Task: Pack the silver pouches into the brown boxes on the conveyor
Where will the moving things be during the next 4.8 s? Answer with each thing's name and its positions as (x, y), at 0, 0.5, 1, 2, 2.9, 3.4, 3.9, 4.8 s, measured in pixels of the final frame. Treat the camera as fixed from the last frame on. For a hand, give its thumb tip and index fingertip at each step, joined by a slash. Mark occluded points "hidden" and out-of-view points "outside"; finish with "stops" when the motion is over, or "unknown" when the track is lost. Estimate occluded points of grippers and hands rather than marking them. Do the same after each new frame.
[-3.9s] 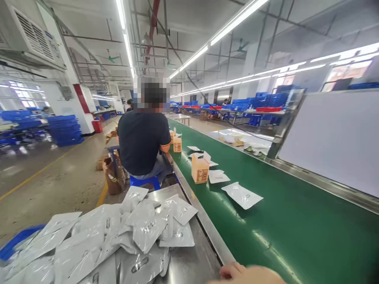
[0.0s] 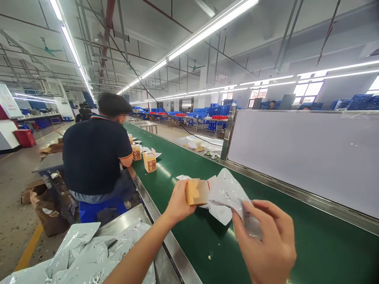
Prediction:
brown cardboard box: (197, 192) (213, 224) (246, 283) outside outside hidden hidden hidden
brown cardboard box: (150, 162) (150, 162) (150, 162) (150, 162) (150, 162) (174, 180) (228, 213) hidden
silver pouch: hidden hidden (243, 232) (243, 232) (243, 232) outside (301, 243) hidden
left hand: (197, 204)/(192, 181) (208, 230)/(211, 217) outside/(228, 252) outside/(232, 256) (179, 195)/(164, 188) (177, 191)/(165, 177) (214, 223)/(209, 198) (198, 219)/(192, 212)

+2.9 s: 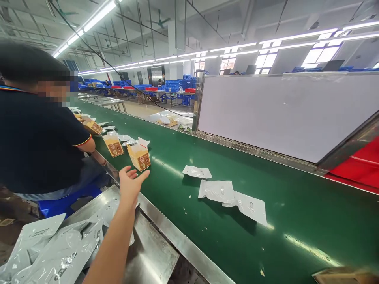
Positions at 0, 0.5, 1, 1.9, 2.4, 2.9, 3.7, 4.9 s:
brown cardboard box: (140, 156) (142, 155) (189, 171) hidden hidden hidden outside hidden
brown cardboard box: (113, 144) (113, 144) (113, 144) (113, 144) (131, 159) (162, 166) (222, 221) hidden
silver pouch: (250, 207) (253, 204) (231, 178) hidden hidden hidden hidden hidden
silver pouch: (216, 191) (216, 191) (216, 191) (216, 191) (216, 191) (239, 197) hidden hidden
silver pouch: (197, 172) (197, 172) (197, 172) (197, 172) (197, 172) (197, 172) (197, 172) (260, 196)
left hand: (148, 170)/(131, 167) (149, 166)/(135, 156) (181, 185)/(176, 166) (167, 186)/(163, 181) (137, 163)/(119, 155) (159, 178)/(152, 159) (199, 216)/(204, 196) (145, 188)/(146, 185)

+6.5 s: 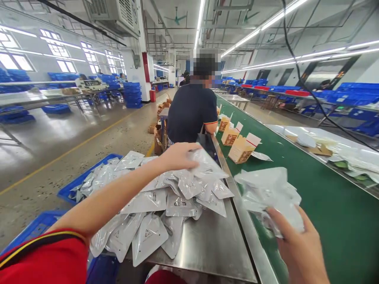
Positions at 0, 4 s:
left hand: (195, 164)/(200, 150) (264, 183)/(258, 167)
right hand: (267, 208)/(277, 204) (313, 221)/(321, 219)

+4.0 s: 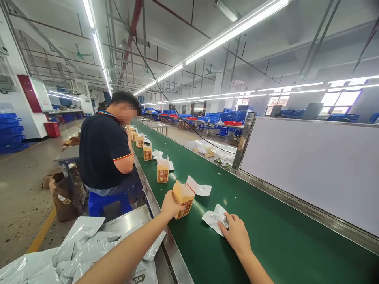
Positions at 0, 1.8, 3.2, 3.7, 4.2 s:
brown cardboard box: (163, 171) (175, 185) outside hidden hidden
left hand: (184, 208)/(177, 194) (172, 196)/(163, 177) outside/(268, 283) outside (159, 188)/(153, 178)
right hand: (221, 221)/(224, 214) (256, 240)/(260, 231) outside unknown

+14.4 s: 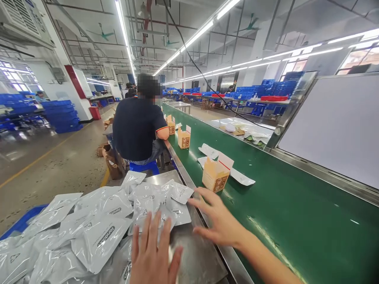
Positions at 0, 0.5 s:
right hand: (198, 223)/(191, 199) (172, 223)/(160, 198)

